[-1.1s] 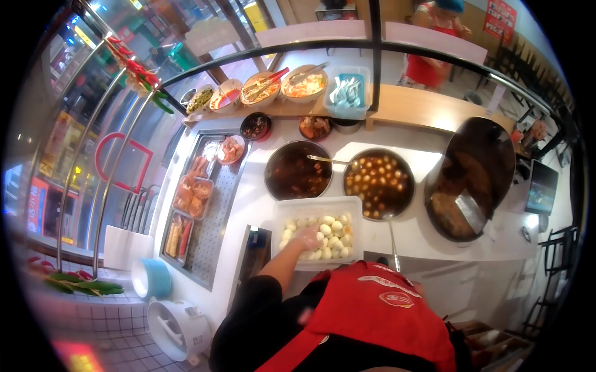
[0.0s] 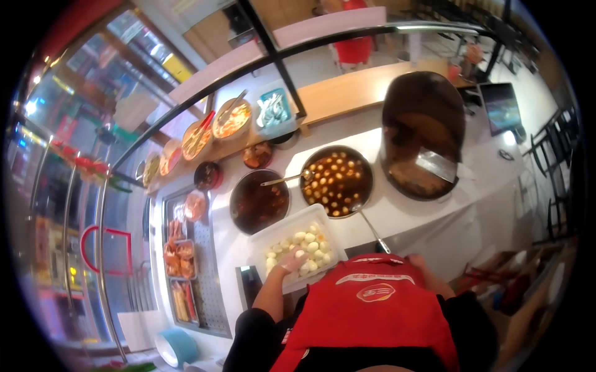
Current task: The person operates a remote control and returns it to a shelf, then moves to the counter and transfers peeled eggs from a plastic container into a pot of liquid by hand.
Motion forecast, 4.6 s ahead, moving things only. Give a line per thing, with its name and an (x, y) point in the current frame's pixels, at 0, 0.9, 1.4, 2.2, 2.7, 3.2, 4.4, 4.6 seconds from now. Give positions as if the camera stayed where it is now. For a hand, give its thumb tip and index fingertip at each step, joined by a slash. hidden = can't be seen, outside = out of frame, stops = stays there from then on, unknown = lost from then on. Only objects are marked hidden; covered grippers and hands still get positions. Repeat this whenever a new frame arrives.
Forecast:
handful of peeled white eggs: hidden hidden (293, 257) (297, 225) (349, 188) hidden hidden hidden
left hand: (309, 255)/(303, 251) (313, 255)/(300, 247) (298, 248)/(298, 249) (286, 215)/(294, 218) (353, 174)/(351, 177) (365, 185)/(360, 179) (313, 260)/(303, 239) (313, 262)/(301, 240)
right hand: (406, 261)/(404, 259) (406, 261)/(404, 261) (406, 262)/(405, 262) (412, 266)/(411, 266) (427, 286)/(426, 286) (439, 266)/(436, 268) (414, 265)/(411, 268) (409, 264)/(407, 266)

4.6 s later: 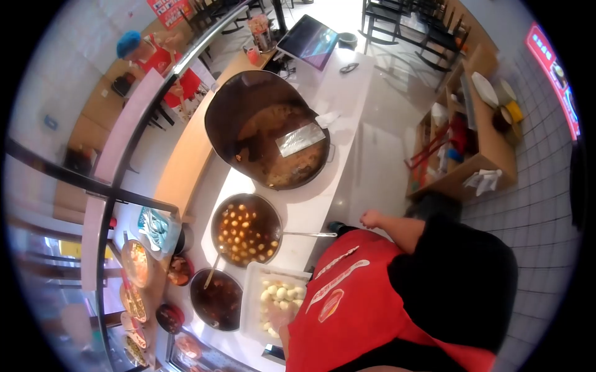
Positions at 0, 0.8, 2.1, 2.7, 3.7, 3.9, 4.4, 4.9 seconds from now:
handful of peeled white eggs: hidden hidden (260, 302) (259, 233) hidden hidden hidden hidden
left hand: (293, 303)/(268, 299) (292, 301)/(272, 301) (262, 291)/(258, 294) (266, 232)/(263, 226) (271, 346)/(270, 345) (275, 341)/(272, 343) (272, 339)/(272, 342) (270, 342)/(270, 344)
right hand: (361, 221)/(362, 223) (361, 225)/(360, 226) (362, 218)/(361, 221) (399, 216)/(399, 218) (352, 215)/(355, 217) (333, 237)/(337, 238) (349, 252)/(354, 253) (346, 260)/(348, 260)

